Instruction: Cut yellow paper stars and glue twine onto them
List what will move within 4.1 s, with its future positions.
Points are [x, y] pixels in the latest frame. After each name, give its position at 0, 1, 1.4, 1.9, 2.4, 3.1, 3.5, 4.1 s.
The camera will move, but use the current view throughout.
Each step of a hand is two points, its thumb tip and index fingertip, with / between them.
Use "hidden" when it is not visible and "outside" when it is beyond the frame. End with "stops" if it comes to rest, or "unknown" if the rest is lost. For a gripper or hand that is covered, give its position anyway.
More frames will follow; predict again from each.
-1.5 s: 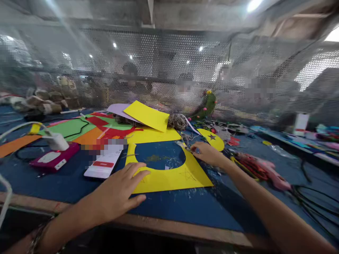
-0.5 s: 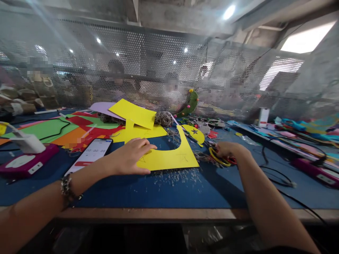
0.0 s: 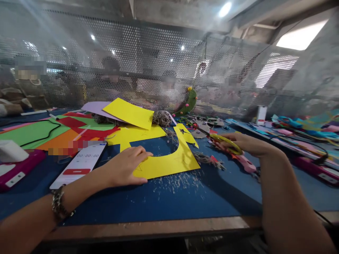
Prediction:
yellow paper sheet with drawn stars: [163, 165] [146, 175] stops
scissors with yellow and red handles: [220, 140] [167, 149] [167, 150] [163, 149] [165, 149] [162, 159] [161, 162] [162, 165]
left hand: [148, 180]/[152, 157] [156, 179]/[160, 145] [158, 183]/[162, 148] [157, 172]/[165, 166] [149, 161]/[149, 156] [152, 163]/[147, 165] [153, 169]/[149, 167] [154, 170]/[149, 169]
right hand: [214, 143]/[211, 141] [174, 151]/[170, 149] [174, 152]/[168, 149] [176, 153]/[169, 150] [177, 150]/[172, 147] [171, 159]/[166, 157] [171, 159]/[168, 162] [171, 158]/[171, 163]

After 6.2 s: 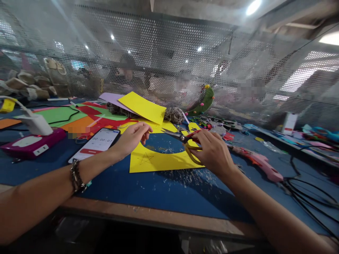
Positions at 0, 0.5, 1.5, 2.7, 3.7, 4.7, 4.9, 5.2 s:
yellow paper sheet with drawn stars: [162, 162] [162, 162] [162, 162] [158, 159] [156, 129] [137, 111] [134, 104] [147, 114]
scissors with yellow and red handles: [186, 141] [182, 120] [174, 127] [173, 146] [173, 124] [176, 149] [176, 150] [172, 153]
left hand: [149, 127]/[151, 136] [159, 161]/[156, 164] [145, 164]/[151, 144] [154, 163]/[153, 138] [154, 138]/[156, 149] [145, 125]/[151, 127] [140, 122]/[147, 122] [149, 130]/[157, 134]
right hand: [187, 143]/[192, 141] [183, 123]/[188, 127] [174, 130]/[180, 129] [169, 152]/[172, 149] [174, 129]/[176, 128] [179, 162]/[172, 157] [175, 162]/[173, 159] [172, 162]/[171, 161]

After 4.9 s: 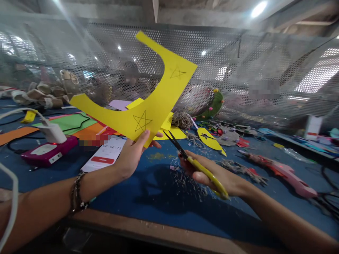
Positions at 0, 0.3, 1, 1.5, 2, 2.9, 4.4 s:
yellow paper sheet with drawn stars: [148, 115] [162, 124] [159, 127] [159, 128] [159, 128] [162, 131] [173, 136]
scissors with yellow and red handles: [191, 161] [186, 164] [186, 162] [185, 163] [185, 165] [186, 166] [187, 168]
left hand: [151, 131]/[158, 130] [160, 140]/[169, 143] [163, 141]/[174, 150] [160, 140]/[173, 151] [162, 142]/[173, 154] [162, 144]/[169, 154] [160, 142]/[163, 151]
right hand: [192, 175]/[186, 170] [189, 175]/[184, 173] [187, 167]/[188, 179] [180, 164]/[188, 183] [180, 164]/[188, 185] [188, 169]/[188, 185] [195, 178]/[188, 183]

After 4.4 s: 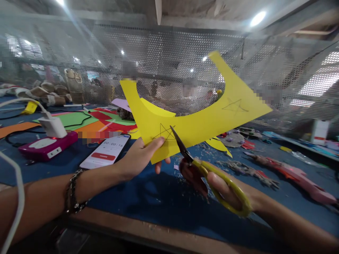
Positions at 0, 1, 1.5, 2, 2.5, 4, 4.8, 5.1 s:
yellow paper sheet with drawn stars: [180, 131] [184, 134] [183, 135] [181, 135] [178, 134] [182, 140] [178, 141] [179, 139]
left hand: [166, 137]/[169, 147] [166, 141]/[169, 152] [167, 141]/[169, 152] [166, 142]/[170, 153] [167, 141]/[170, 154] [171, 147]/[176, 161] [165, 138]/[175, 148] [158, 131]/[162, 133]
right hand: [207, 174]/[196, 182] [209, 178]/[199, 184] [211, 182]/[192, 181] [212, 177]/[199, 186] [211, 179]/[198, 184] [208, 186]/[191, 180] [207, 182]/[193, 181] [210, 183]/[192, 178]

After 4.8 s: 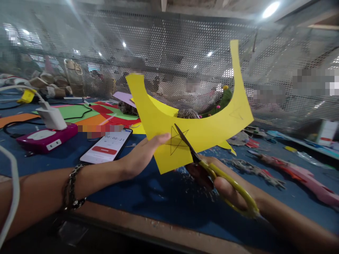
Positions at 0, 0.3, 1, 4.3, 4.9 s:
yellow paper sheet with drawn stars: [185, 136] [185, 135] [176, 125] [189, 133] [190, 135]
scissors with yellow and red handles: [202, 164] [203, 163] [207, 159] [226, 170] [225, 176]
left hand: [170, 133]/[181, 143] [164, 126]/[167, 128] [163, 122]/[173, 129] [193, 142]/[184, 169] [194, 147]/[194, 176]
right hand: [219, 181]/[199, 178] [222, 183]/[198, 176] [220, 172]/[190, 163] [241, 168]/[194, 179] [229, 162]/[189, 180]

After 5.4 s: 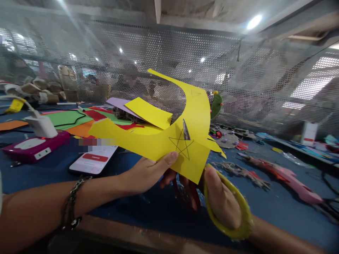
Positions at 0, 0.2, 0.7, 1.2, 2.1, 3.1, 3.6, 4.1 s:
yellow paper sheet with drawn stars: [175, 141] [174, 141] [173, 140] [170, 138] [163, 139] [174, 158] [158, 134] [172, 146]
scissors with yellow and red handles: [202, 180] [201, 181] [199, 176] [198, 166] [199, 157] [205, 145] [197, 146] [206, 140]
left hand: [178, 151]/[172, 178] [178, 150]/[169, 177] [177, 149]/[170, 174] [171, 143]/[177, 150] [172, 143]/[174, 146] [177, 157]/[180, 152] [169, 140]/[168, 142] [181, 156]/[178, 159]
right hand: [205, 165]/[191, 201] [203, 164]/[194, 201] [201, 163]/[189, 193] [197, 156]/[190, 181] [197, 150]/[192, 176] [187, 156]/[194, 158] [194, 151]/[198, 155] [203, 145]/[206, 145]

